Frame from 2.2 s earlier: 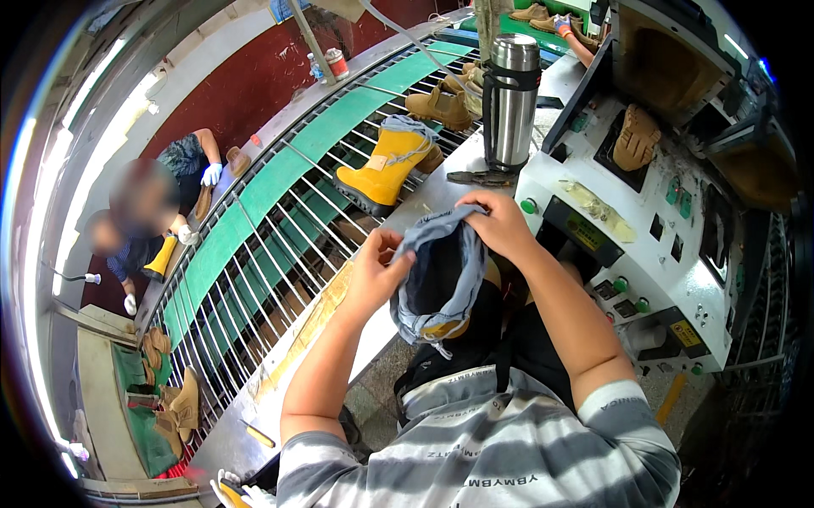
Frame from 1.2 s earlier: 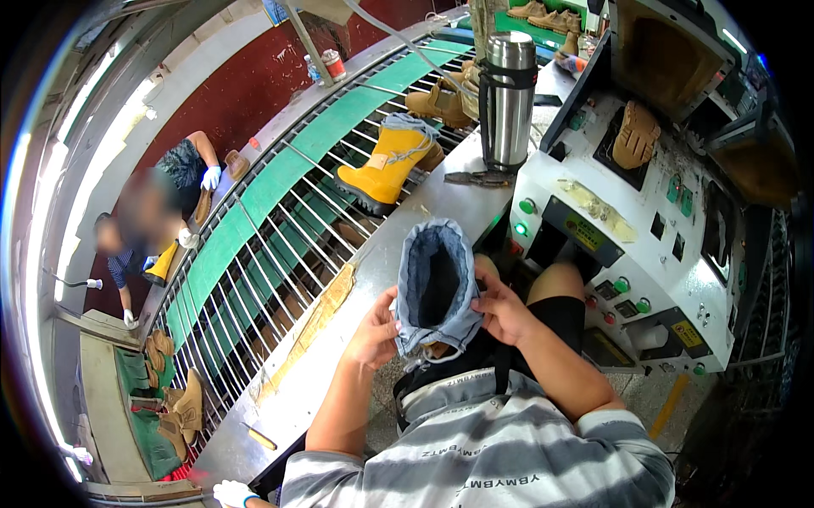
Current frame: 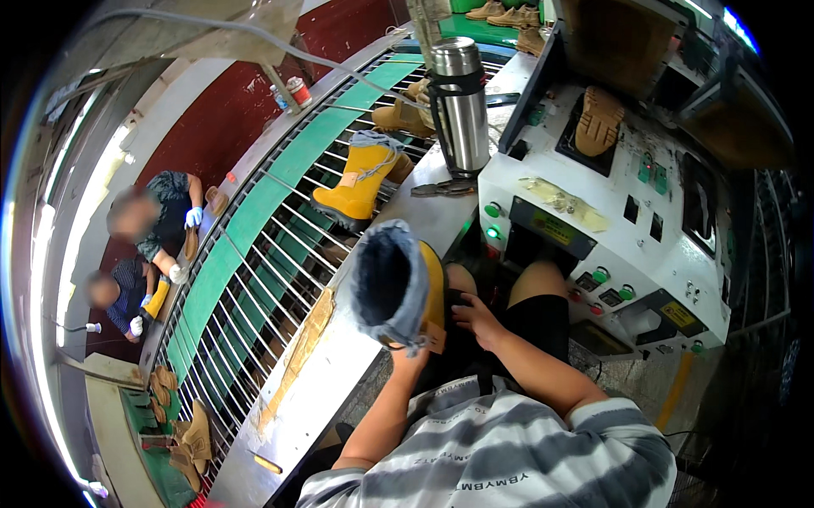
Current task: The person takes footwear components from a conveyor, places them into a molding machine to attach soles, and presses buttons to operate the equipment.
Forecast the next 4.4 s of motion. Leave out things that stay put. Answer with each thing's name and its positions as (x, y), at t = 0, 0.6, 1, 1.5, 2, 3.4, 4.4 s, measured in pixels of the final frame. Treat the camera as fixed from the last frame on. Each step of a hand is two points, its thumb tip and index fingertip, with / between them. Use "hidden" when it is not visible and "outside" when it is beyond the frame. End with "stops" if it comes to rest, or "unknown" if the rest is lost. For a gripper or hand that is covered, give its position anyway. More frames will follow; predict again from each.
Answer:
yellow rubber boot with gray cuff: (401, 290) (556, 250) (729, 219) (728, 199) (723, 186) (704, 203) (707, 201)
left hand: (422, 332)/(419, 316) (539, 321)/(552, 296) (606, 290)/(606, 286) (673, 266)/(676, 237) (689, 290)/(692, 265) (689, 281)/(694, 255) (688, 280)/(686, 276)
right hand: (454, 308)/(460, 295) (625, 278)/(604, 250) (762, 215)/(776, 200) (748, 158)/(763, 146) (739, 144)/(753, 137) (699, 190)/(718, 180) (702, 207)/(717, 198)

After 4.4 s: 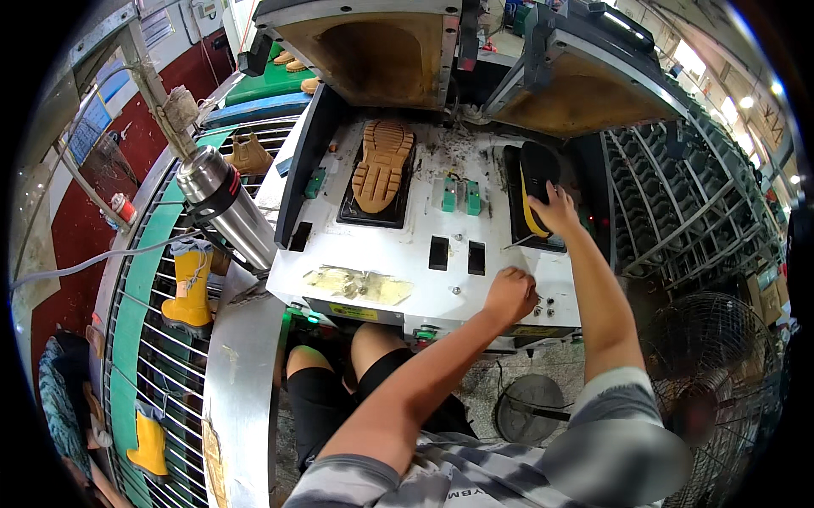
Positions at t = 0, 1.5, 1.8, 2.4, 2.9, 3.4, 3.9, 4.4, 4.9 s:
tan suede work boot: (382, 165) (395, 162) (383, 151) (214, 345) (167, 370) (177, 358) stops
yellow rubber boot with gray cuff: (149, 443) (149, 443) (149, 443) (149, 443) (149, 443) (144, 440) (128, 435) (178, 442) (283, 429)
left hand: (533, 290)/(530, 286) (267, 381)/(271, 381) (266, 381)/(270, 380) (209, 396)/(215, 364) (175, 362)/(162, 372) (169, 434)/(149, 427) (142, 442)/(140, 445) (173, 468)/(175, 466) (294, 476)/(289, 474)
right hand: (531, 201)/(550, 181) (380, 151)/(412, 114) (381, 178)/(422, 141) (237, 368)/(228, 335) (252, 440)/(253, 435) (249, 434)/(252, 432) (247, 433)/(251, 431) (245, 412)/(249, 416) (311, 394)/(307, 389)

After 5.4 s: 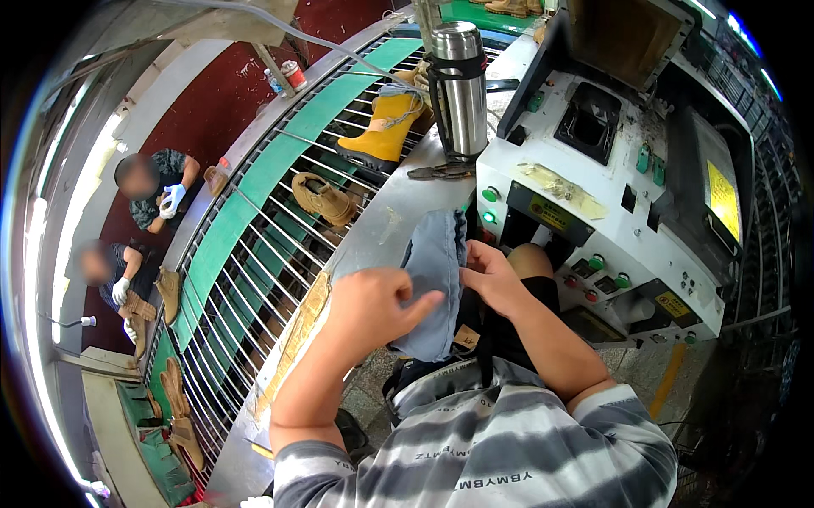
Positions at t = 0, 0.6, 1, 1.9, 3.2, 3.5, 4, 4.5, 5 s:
yellow rubber boot with gray cuff: (432, 286) (422, 287) (426, 306) (421, 316) (415, 307) (421, 306) (379, 254) (503, 192) (551, 130)
left hand: (435, 299)/(400, 300) (366, 235)/(373, 238) (382, 296)/(401, 289) (398, 364)/(407, 335) (384, 297)/(388, 286) (445, 372)/(439, 339) (406, 305)/(389, 280) (454, 277)/(448, 238) (513, 164)/(520, 143)
right hand: (451, 271)/(452, 262) (455, 224)/(449, 221) (474, 270)/(467, 262) (459, 329)/(458, 311) (457, 299)/(459, 297) (443, 287)/(433, 295) (443, 263)/(443, 255) (569, 210)/(546, 196) (610, 170)/(605, 144)

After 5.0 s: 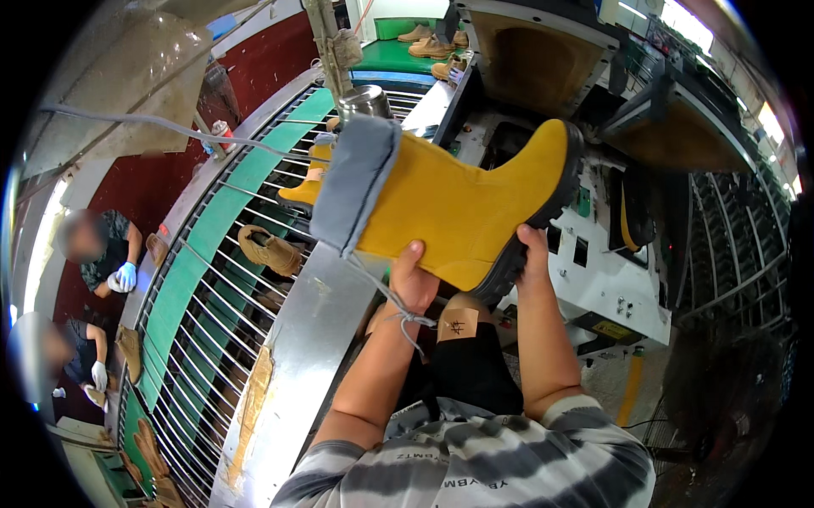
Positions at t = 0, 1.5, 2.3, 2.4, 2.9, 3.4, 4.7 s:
yellow rubber boot with gray cuff: (632, 213) (632, 213) (632, 213) (632, 213) (632, 213) (632, 213) (655, 212)
yellow rubber boot with gray cuff: (445, 210) (523, 160) (505, 152) (506, 152) (511, 149) (511, 149) hidden
left hand: (414, 242)/(425, 213) (548, 228)/(553, 230) (341, 346)/(342, 346) (341, 346)/(342, 346) (337, 346)/(339, 347) (385, 299)/(384, 296) (388, 322)/(394, 317)
right hand: (516, 229)/(515, 197) (521, 126)/(551, 116) (492, 172)/(512, 143) (493, 170)/(512, 143) (484, 195)/(479, 186) (554, 238)/(543, 226) (704, 209)/(714, 191)

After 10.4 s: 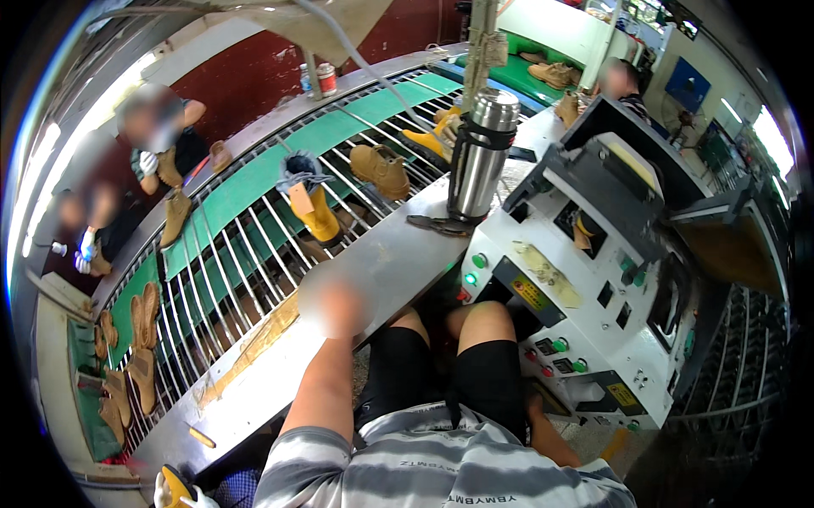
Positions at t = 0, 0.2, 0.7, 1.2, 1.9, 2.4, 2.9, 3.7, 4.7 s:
yellow rubber boot with gray cuff: (585, 231) (585, 231) (587, 198) (600, 179) (502, 222) (229, 308) (227, 245) (275, 237) (289, 222)
yellow rubber boot with gray cuff: (175, 488) (175, 488) (175, 488) (175, 488) (175, 488) (175, 488) (175, 488) (175, 488) (176, 285)
left hand: (354, 289)/(347, 285) (351, 291)/(344, 288) (349, 288)/(341, 284) (348, 295)/(342, 290) (478, 308)/(471, 269) (242, 341)/(245, 319) (250, 250)/(245, 248) (298, 253)/(285, 247) (179, 295)/(172, 299)
right hand: (521, 396)/(521, 396) (531, 349)/(531, 347) (582, 195)/(617, 194) (622, 162)/(647, 151) (575, 276)/(585, 224) (430, 297)/(430, 286) (564, 306)/(565, 308) (574, 306)/(573, 308) (575, 303)/(577, 304)

